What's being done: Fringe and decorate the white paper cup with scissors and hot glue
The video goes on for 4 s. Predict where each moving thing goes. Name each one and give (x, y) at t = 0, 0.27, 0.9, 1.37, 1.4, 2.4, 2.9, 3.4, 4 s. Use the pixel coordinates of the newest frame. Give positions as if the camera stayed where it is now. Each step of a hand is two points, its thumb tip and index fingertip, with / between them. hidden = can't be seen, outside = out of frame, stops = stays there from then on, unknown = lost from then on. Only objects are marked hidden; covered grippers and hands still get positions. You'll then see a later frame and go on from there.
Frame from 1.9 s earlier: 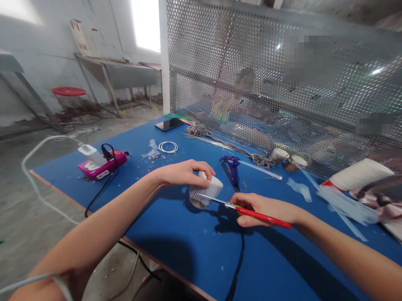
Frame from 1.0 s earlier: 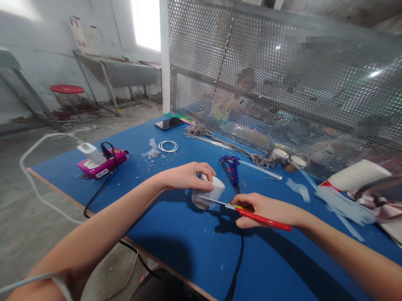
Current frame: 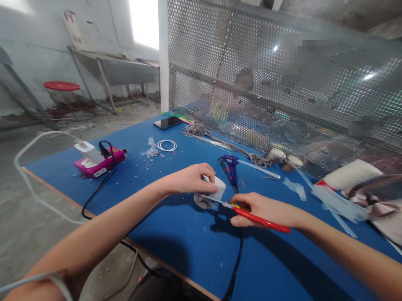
white paper cup with pleated trim: (209, 193) (210, 193) (211, 190) (208, 179) (207, 177) (208, 178) (212, 181) (216, 188) (222, 191)
scissors with red and yellow handles: (240, 212) (239, 213) (237, 214) (240, 220) (240, 220) (250, 214) (246, 207) (252, 209) (255, 211)
left hand: (217, 190)/(212, 191) (218, 190)/(212, 191) (218, 188)/(210, 189) (216, 173)/(205, 181) (215, 170)/(204, 180) (204, 180)/(194, 180) (206, 176)/(204, 178) (206, 177)/(207, 182) (210, 181)/(209, 185)
right hand: (229, 228)/(233, 216) (227, 226)/(237, 219) (222, 225)/(241, 223) (231, 231)/(241, 223) (232, 231)/(242, 224) (243, 222)/(247, 218) (244, 223)/(243, 210) (259, 231)/(237, 211) (261, 232)/(239, 215)

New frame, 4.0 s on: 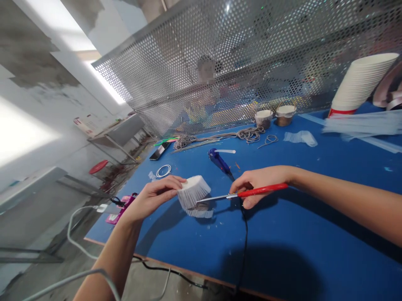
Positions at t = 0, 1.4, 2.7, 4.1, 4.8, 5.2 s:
white paper cup with pleated trim: (195, 195) (201, 192) (199, 190) (199, 189) (194, 185) (192, 184)
scissors with red and yellow handles: (241, 194) (237, 193) (230, 194) (225, 196) (228, 195) (234, 188)
left hand: (177, 193)/(181, 196) (187, 192)/(190, 195) (191, 188)/(195, 192) (192, 189)/(198, 194) (188, 182)/(192, 186) (182, 187)/(191, 184)
right hand: (243, 214)/(234, 203) (238, 216)/(240, 202) (227, 215)/(237, 200) (217, 216)/(235, 203) (223, 215)/(233, 197) (230, 203)/(236, 190)

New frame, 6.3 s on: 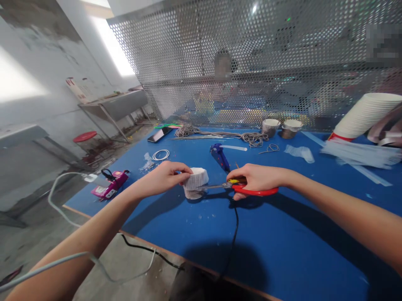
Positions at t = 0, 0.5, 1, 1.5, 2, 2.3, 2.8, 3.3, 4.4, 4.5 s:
white paper cup with pleated trim: (195, 183) (194, 186) (193, 189) (191, 190) (190, 189) (190, 186) (190, 183) (189, 184) (183, 176) (181, 176)
scissors with red and yellow handles: (235, 186) (240, 188) (237, 191) (231, 193) (226, 192) (226, 190) (221, 190) (219, 192) (207, 170) (202, 170)
left hand: (190, 175)/(192, 180) (188, 176)/(191, 182) (191, 177)/(192, 183) (192, 180)/(193, 187) (191, 181)/(193, 188) (190, 179)/(193, 185) (189, 179)/(193, 185) (187, 180)/(192, 186) (173, 173)/(177, 175) (172, 175)/(175, 177)
right hand: (233, 203)/(229, 188) (239, 205)/(230, 193) (235, 210)/(229, 198) (229, 210)/(224, 198) (223, 210)/(233, 198) (221, 208)/(231, 196) (214, 209)/(228, 198) (212, 211)/(222, 197) (198, 175)/(198, 161) (194, 176)/(192, 162)

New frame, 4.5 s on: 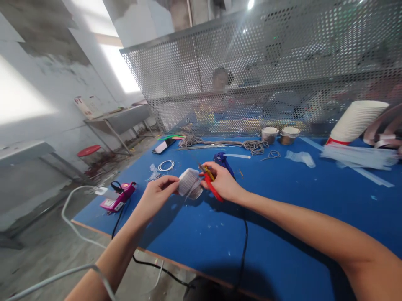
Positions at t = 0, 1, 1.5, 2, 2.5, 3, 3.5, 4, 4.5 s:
white paper cup with pleated trim: (190, 184) (162, 200) (148, 209) (157, 209) (149, 213) (149, 213) (149, 213) (149, 213) (181, 183)
scissors with red and yellow handles: (209, 178) (182, 157) (164, 166) (164, 166) (181, 181) (167, 204) (187, 177) (206, 186) (213, 189)
right hand: (201, 184)/(199, 171) (172, 154)/(174, 150) (160, 171)/(159, 168) (155, 176)/(162, 172) (178, 190)/(169, 179) (166, 212)/(158, 201) (183, 187)/(179, 171) (193, 189)/(200, 187) (200, 200)/(206, 184)

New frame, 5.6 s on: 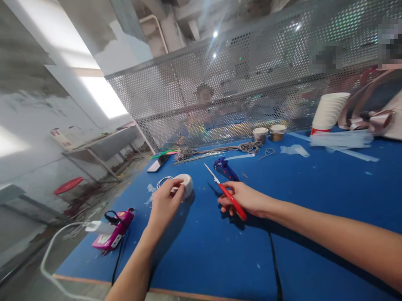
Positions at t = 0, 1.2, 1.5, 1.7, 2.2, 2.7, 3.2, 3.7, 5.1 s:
white paper cup with pleated trim: (184, 186) (181, 193) (181, 193) (181, 193) (181, 193) (181, 193) (181, 193) (181, 193) (197, 175)
scissors with red and yellow handles: (224, 191) (229, 223) (228, 222) (230, 221) (229, 219) (229, 221) (224, 218) (223, 218) (219, 174)
left hand: (184, 186)/(187, 186) (133, 188)/(137, 196) (143, 201)/(143, 211) (145, 219)/(144, 223) (150, 216)/(150, 225) (154, 205)/(160, 193) unknown
right hand: (217, 205)/(219, 194) (237, 230)/(220, 215) (234, 229)/(219, 213) (234, 227)/(219, 213) (234, 226)/(219, 212) (234, 228)/(218, 213) (228, 228)/(217, 210) (228, 225)/(218, 211) (215, 180)/(210, 167)

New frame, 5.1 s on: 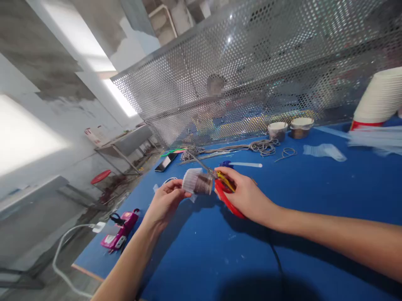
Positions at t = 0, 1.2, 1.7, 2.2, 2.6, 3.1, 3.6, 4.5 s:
white paper cup with pleated trim: (197, 182) (198, 184) (193, 189) (195, 198) (195, 199) (195, 199) (193, 194) (199, 188)
scissors with red and yellow handles: (220, 183) (214, 191) (217, 188) (213, 199) (218, 190) (216, 191) (212, 190) (238, 209)
left hand: (187, 191)/(186, 187) (190, 196)/(193, 196) (178, 203)/(183, 205) (190, 209)/(184, 216) (183, 205)/(188, 198) (174, 191)/(171, 188) (189, 197)/(190, 200) (188, 192)/(189, 190)
right hand: (215, 191)/(211, 174) (214, 198)/(208, 179) (206, 198)/(210, 181) (210, 207)/(206, 195) (211, 196)/(209, 187) (210, 198)/(207, 186) (207, 200)/(205, 186) (238, 214)/(228, 198)

